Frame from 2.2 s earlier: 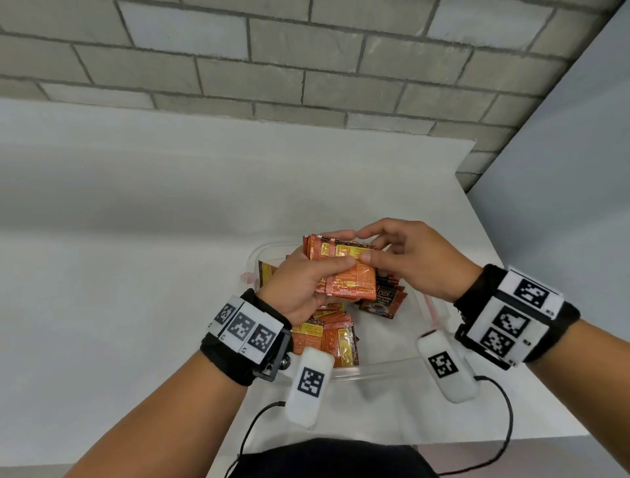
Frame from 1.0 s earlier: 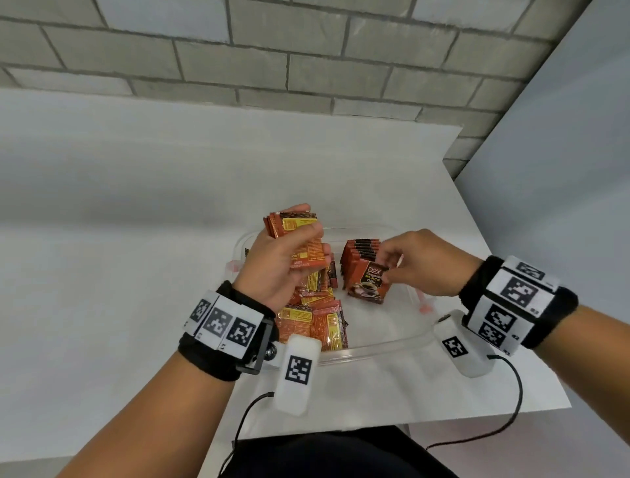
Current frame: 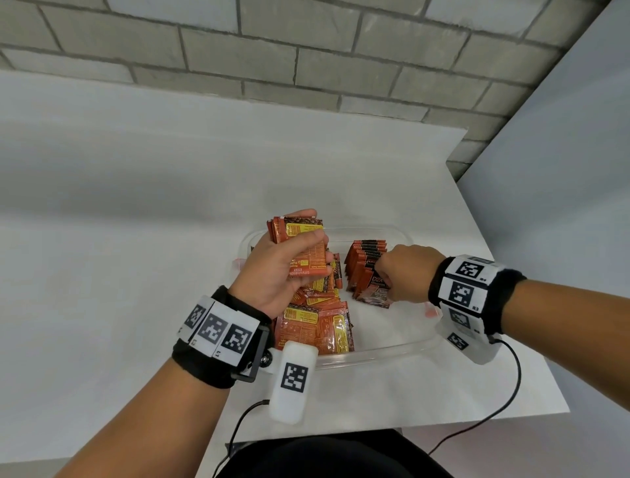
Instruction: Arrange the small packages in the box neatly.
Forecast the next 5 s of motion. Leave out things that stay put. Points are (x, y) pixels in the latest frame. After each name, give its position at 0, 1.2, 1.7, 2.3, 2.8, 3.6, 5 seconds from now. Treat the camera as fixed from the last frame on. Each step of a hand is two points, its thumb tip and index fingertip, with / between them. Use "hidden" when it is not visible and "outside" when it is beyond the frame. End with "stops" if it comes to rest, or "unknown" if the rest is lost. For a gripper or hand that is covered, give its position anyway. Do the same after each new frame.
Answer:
stack of orange coffee sachets: (301, 244) (306, 252) (321, 265) (315, 248) (299, 243) (302, 246) (317, 255)
orange and black coffee sachet: (374, 289) (378, 291) (386, 296) (386, 296) hidden hidden hidden
orange and black coffee sachet: (306, 248) (310, 255) (358, 257) (354, 258) (377, 290) (376, 293) (387, 294)
orange and black coffee sachet: hidden hidden hidden (317, 248) (300, 245) (303, 248) (362, 226)
left hand: (322, 234)/(321, 212) (314, 244)/(326, 222) (345, 235)/(359, 239) (345, 245)/(344, 214) (325, 231)/(321, 224) (326, 231)/(323, 226) (335, 218)/(347, 227)
right hand: (390, 288)/(393, 282) (379, 280)/(390, 270) (374, 242)/(377, 234) (365, 247)/(359, 208) (389, 284)/(386, 281) (395, 279)/(398, 282) (378, 237)/(388, 232)

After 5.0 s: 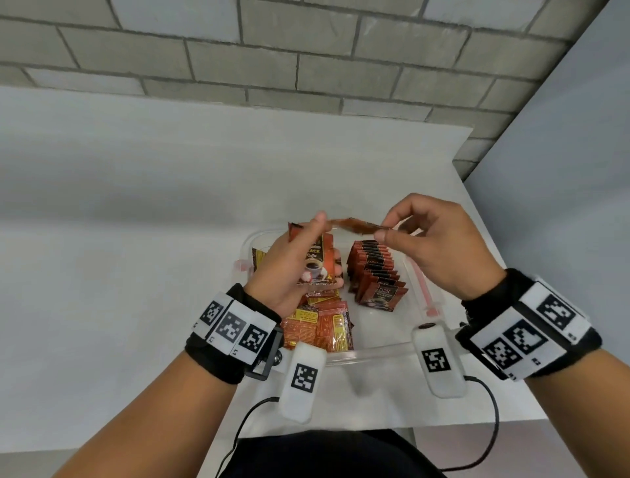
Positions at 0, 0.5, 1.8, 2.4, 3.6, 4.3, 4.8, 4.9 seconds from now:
stack of orange coffee sachets: (313, 254) (304, 240) (296, 247) (297, 248) (325, 262) (301, 254) stops
orange and black coffee sachet: (356, 226) (344, 243) (375, 293) (376, 295) (383, 299) hidden hidden hidden
orange and black coffee sachet: (314, 256) (304, 238) (294, 248) (295, 248) (355, 240) (375, 290) (376, 299) (377, 301)
orange and black coffee sachet: hidden hidden hidden hidden (325, 262) (301, 254) stops
left hand: (329, 217)/(343, 227) (332, 237)/(326, 206) (310, 222)/(315, 211) (311, 224)/(316, 212) (358, 274)/(355, 259) (321, 234)/(323, 239) (317, 231)/(320, 230) (318, 231)/(322, 230)
right hand: (372, 236)/(382, 230) (361, 246)/(367, 241) (393, 295)/(397, 288) (389, 295)/(392, 282) (375, 232)/(384, 236) (385, 277)/(386, 277) (390, 293)/(390, 295) (391, 294)/(392, 297)

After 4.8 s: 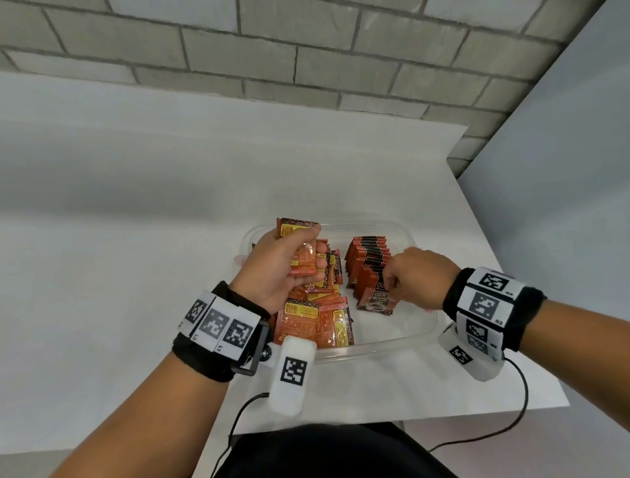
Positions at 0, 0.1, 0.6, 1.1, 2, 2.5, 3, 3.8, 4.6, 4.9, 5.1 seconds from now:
orange and black coffee sachet: (299, 246) (300, 246) (305, 245) (365, 254) (393, 246) (392, 304) (384, 307) (376, 306) (377, 294) (381, 296) (382, 297)
row of upright coffee sachets: (367, 266) (367, 266) (367, 266) (367, 266) (367, 266) (381, 268) stops
left hand: (320, 227)/(322, 225) (321, 226)/(324, 225) (315, 233)/(318, 230) (362, 242)/(367, 243) (381, 252)/(384, 242) (369, 248)/(373, 256) (370, 250)/(371, 263) (365, 245)/(373, 264) (368, 244)/(385, 263) stops
right hand: (389, 289)/(389, 291) (390, 289)/(391, 293) (391, 278)/(389, 272) (373, 239)/(371, 239) (401, 232)/(391, 214) (396, 295)/(393, 291) (390, 295)/(390, 295) (381, 325)/(400, 331) (376, 318)/(404, 324) (384, 322)/(407, 329) (389, 265)/(386, 270)

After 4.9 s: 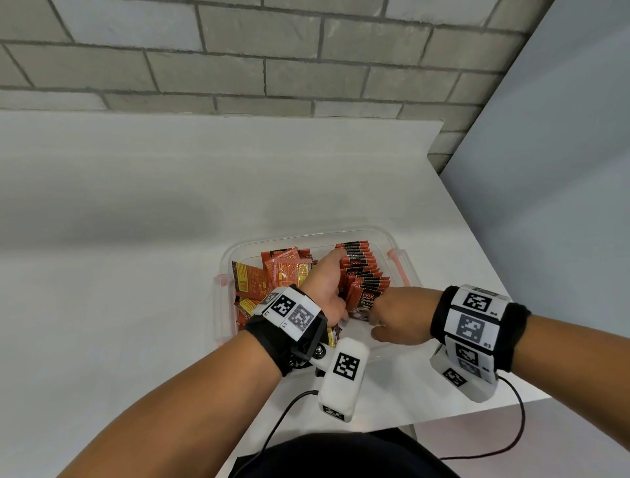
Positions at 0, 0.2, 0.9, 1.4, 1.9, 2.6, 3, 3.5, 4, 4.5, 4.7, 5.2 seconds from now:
right hand: (371, 328)/(395, 333) (370, 271)/(368, 276) (381, 281)/(388, 256) (380, 282)/(383, 257) (369, 326)/(374, 330) (362, 327)/(379, 328) (364, 326)/(388, 332) (369, 326)/(389, 333) (366, 325)/(385, 331) (380, 264)/(376, 256) (383, 266)/(388, 247) (383, 275)/(384, 254)

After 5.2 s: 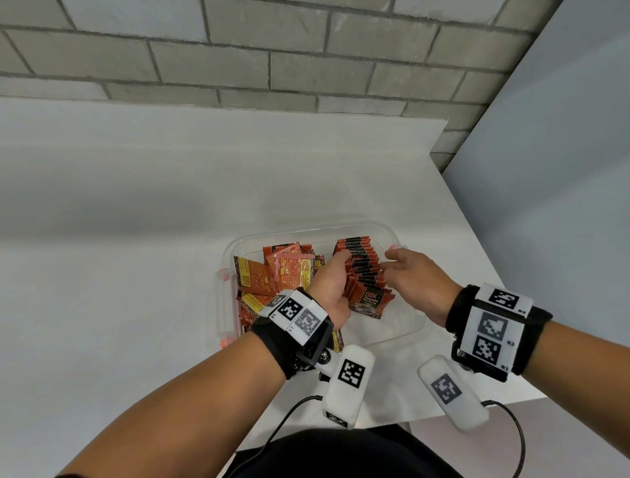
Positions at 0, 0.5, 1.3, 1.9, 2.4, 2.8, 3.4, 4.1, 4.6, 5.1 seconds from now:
row of upright coffee sachets: (362, 271) (363, 272) (365, 273) (364, 268) (363, 266) (364, 265) (364, 262) (365, 265) (316, 269) (316, 269)
left hand: (350, 251)/(366, 263) (350, 252)/(368, 263) (352, 250)/(372, 263) (351, 250)/(370, 262) (350, 251)/(364, 264) (351, 251)/(366, 263) (352, 251)/(367, 263) (339, 234)/(344, 247) (206, 235)/(210, 239) (228, 271)/(225, 262)
right hand: (386, 273)/(386, 252) (382, 274)/(382, 247) (374, 273)/(377, 245) (366, 325)/(384, 340) (362, 321)/(378, 324) (363, 321)/(384, 324) (365, 314)/(382, 321) (380, 268)/(377, 276) (320, 308)/(330, 308) (304, 331)/(313, 305)

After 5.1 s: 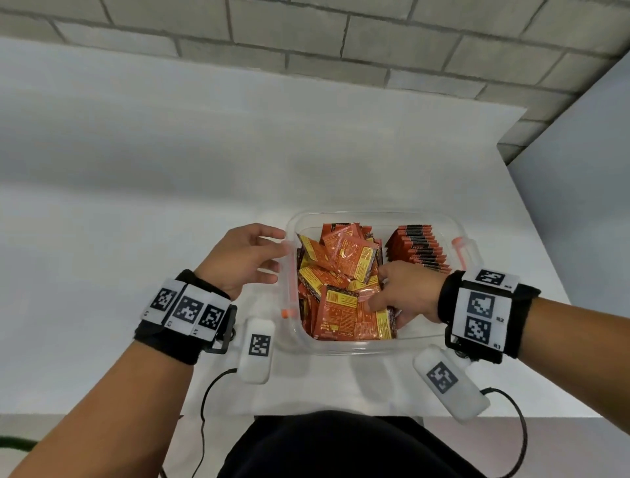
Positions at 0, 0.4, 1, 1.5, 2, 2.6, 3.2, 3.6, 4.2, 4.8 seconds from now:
bunch of orange and yellow sachets: (374, 317) (414, 301) (360, 300) (350, 312) (366, 264) (341, 292) (347, 295) (403, 236) (408, 227) (406, 188)
left hand: (292, 244)/(287, 234) (291, 243)/(286, 233) (291, 242)/(285, 233) (290, 242)/(284, 233) (289, 241)/(284, 235) (288, 241)/(283, 235) (287, 239)/(280, 234) (314, 194)/(319, 191) (414, 223)/(428, 225) (409, 198)/(407, 182)
right hand: (360, 313)/(366, 288) (405, 296)/(409, 290) (356, 300)/(342, 284) (352, 315)/(345, 303) (364, 264)/(350, 257) (337, 300)/(315, 270) (340, 301)/(320, 272) (402, 243)/(379, 218) (411, 226)/(416, 168) (426, 190)/(411, 183)

